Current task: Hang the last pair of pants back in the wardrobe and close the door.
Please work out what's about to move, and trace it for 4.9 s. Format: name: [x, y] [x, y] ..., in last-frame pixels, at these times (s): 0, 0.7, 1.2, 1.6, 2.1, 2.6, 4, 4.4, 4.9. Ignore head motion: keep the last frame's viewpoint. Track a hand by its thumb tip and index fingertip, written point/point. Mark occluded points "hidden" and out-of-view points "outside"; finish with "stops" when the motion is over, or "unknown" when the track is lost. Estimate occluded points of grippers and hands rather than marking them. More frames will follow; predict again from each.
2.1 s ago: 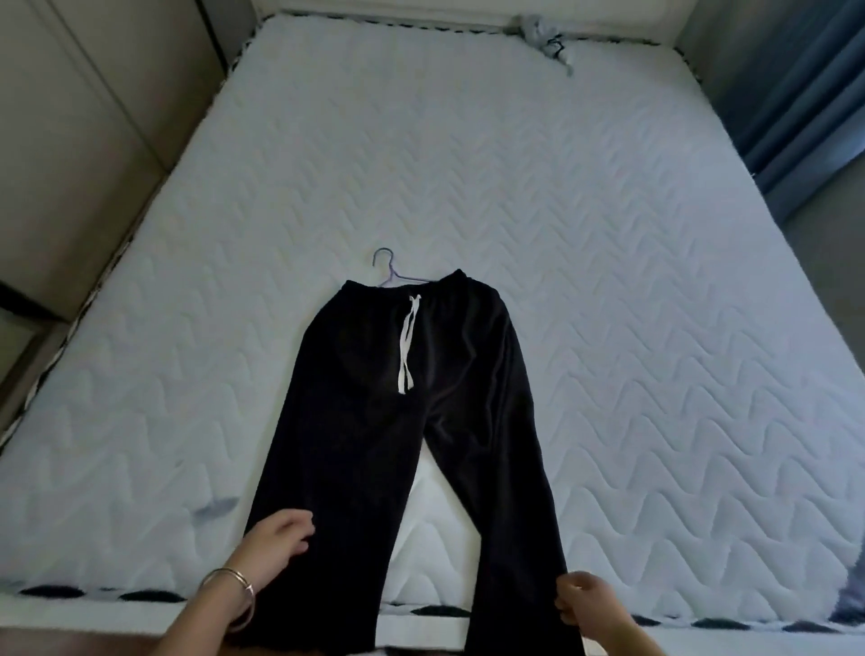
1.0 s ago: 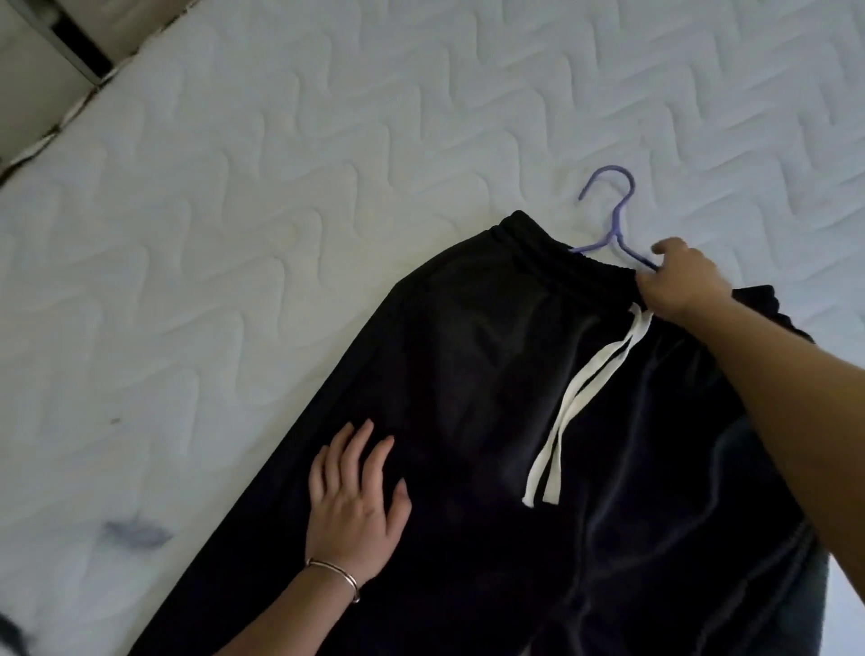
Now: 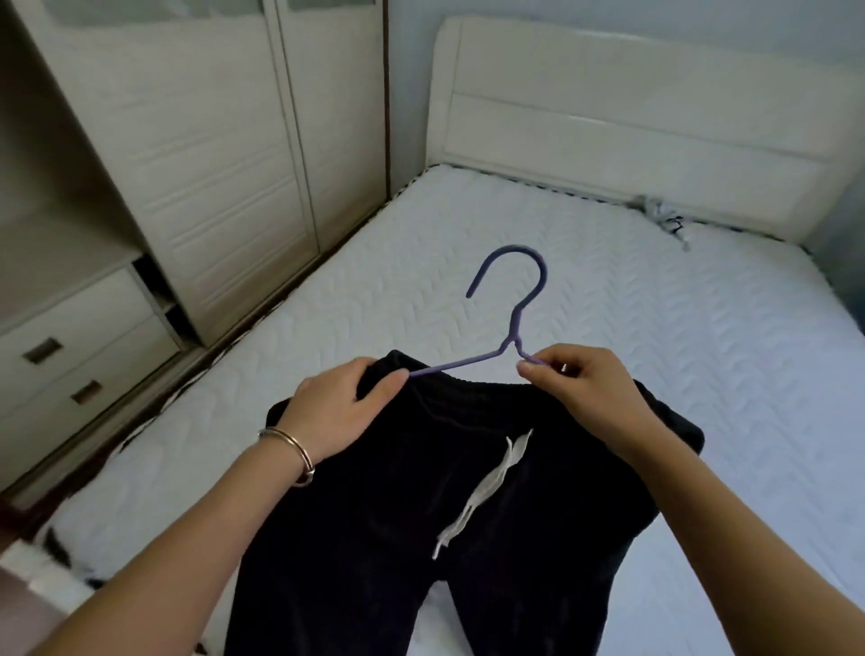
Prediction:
black drawstring pants on purple hanger: [466, 514] [189, 481] outside outside outside outside outside outside outside
right hand: [515, 360]/[519, 377] outside unknown

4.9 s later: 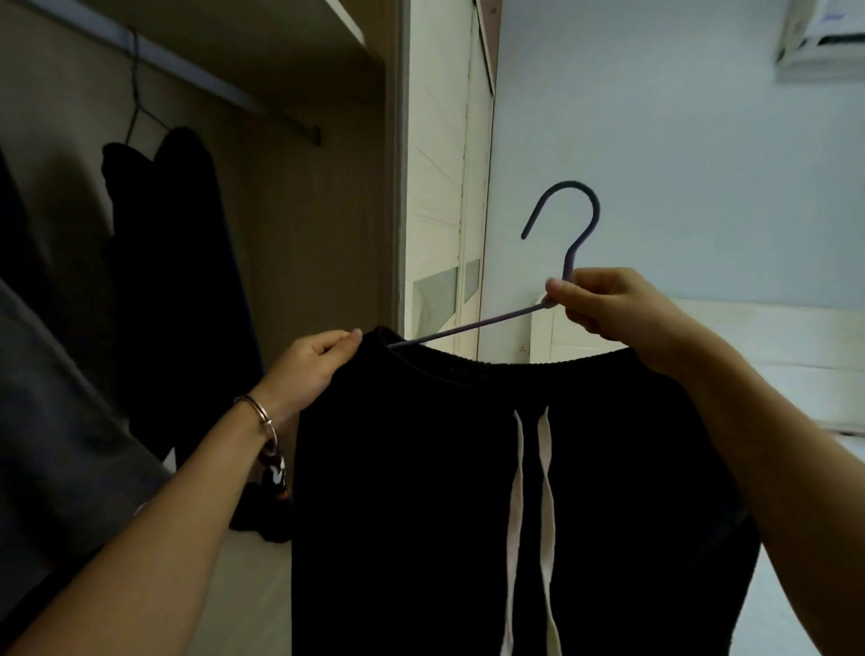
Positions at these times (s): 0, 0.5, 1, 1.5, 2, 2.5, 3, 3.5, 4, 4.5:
black drawstring pants on purple hanger: [514, 514] [465, 355] [431, 336] [409, 304] [369, 272] [356, 262] [301, 268] [272, 223] [277, 225] [298, 243]
navy printed pants on purple hanger: [182, 304] [182, 304] [182, 304] [182, 304] [182, 304] [182, 304] [182, 304] [182, 304] [204, 224] [252, 242]
left hand: [362, 332]/[370, 360] [405, 281]/[402, 269] [341, 258]/[346, 250] [349, 204]/[340, 209] [292, 183]/[286, 180] [375, 199]/[346, 212] [341, 188]/[335, 208] [157, 111]/[140, 109] [202, 138]/[213, 144] [256, 152]/[250, 157]
right hand: [545, 275]/[542, 307] [475, 219]/[475, 243] [452, 214]/[446, 235] [400, 194]/[400, 195] [364, 190]/[362, 199] [305, 173]/[311, 179] [263, 153]/[264, 156] [238, 112]/[220, 108] [225, 131]/[232, 134] [268, 158]/[265, 161]

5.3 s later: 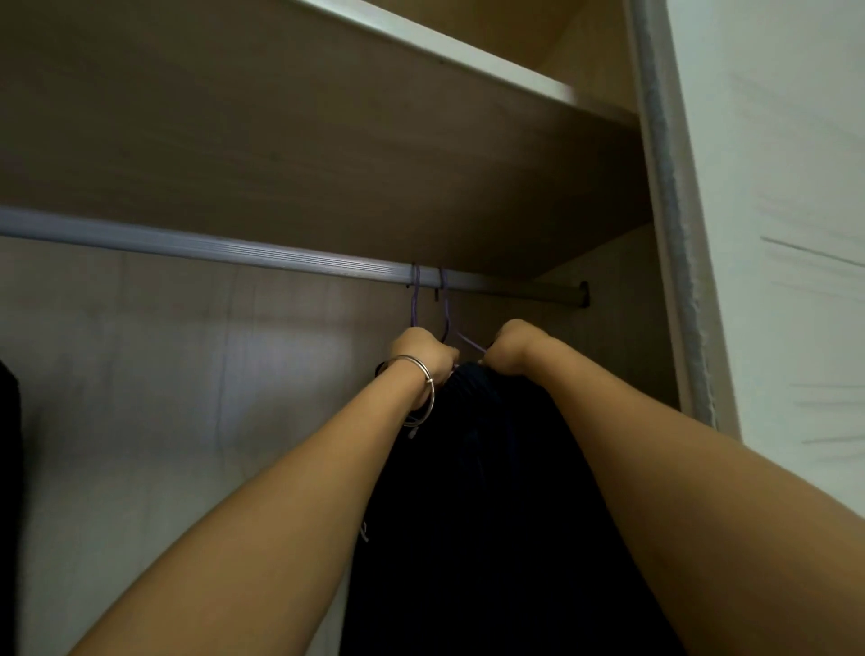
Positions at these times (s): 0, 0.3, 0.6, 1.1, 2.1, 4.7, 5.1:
black drawstring pants on purple hanger: [581, 541] [576, 554] [577, 557] outside stops
navy printed pants on purple hanger: [446, 521] [439, 528] [433, 535] outside stops
black lettered T-shirt on blue hanger: [9, 500] [9, 500] [9, 500] [9, 500] outside outside outside
white sliding wardrobe door with floral glass band: [777, 271] [777, 271] [777, 271] [777, 271] [777, 271] [777, 271] outside
left hand: [457, 354]/[439, 365] [456, 338]/[440, 366] [442, 346]/[436, 364] outside outside unknown
right hand: [479, 359]/[490, 359] [472, 349]/[489, 354] [479, 343]/[486, 347] [227, 366]/[214, 380] outside unknown

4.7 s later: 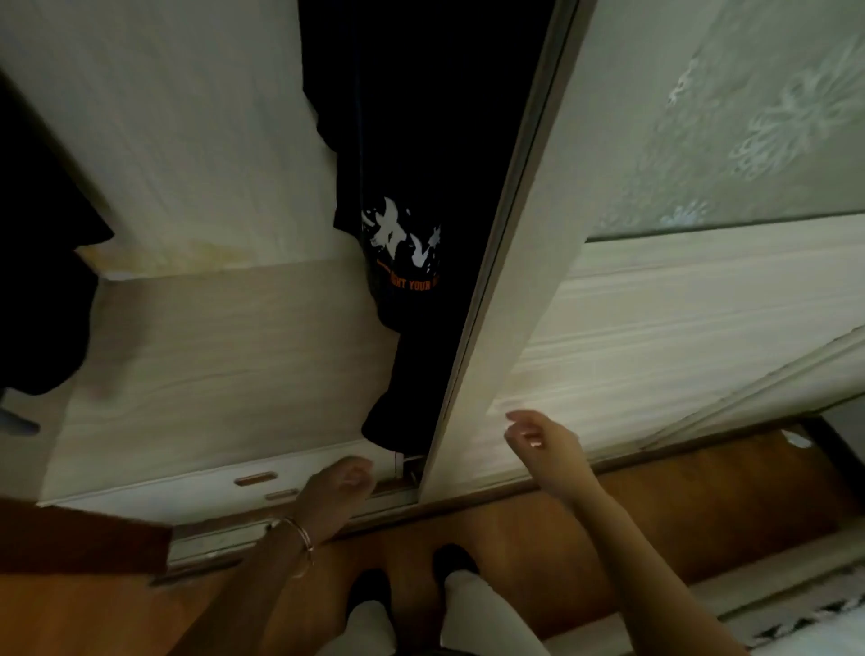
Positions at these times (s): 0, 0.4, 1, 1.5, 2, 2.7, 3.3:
white sliding wardrobe door with floral glass band: [689, 230] [639, 163] [572, 108] [425, 106] [230, 115] outside outside

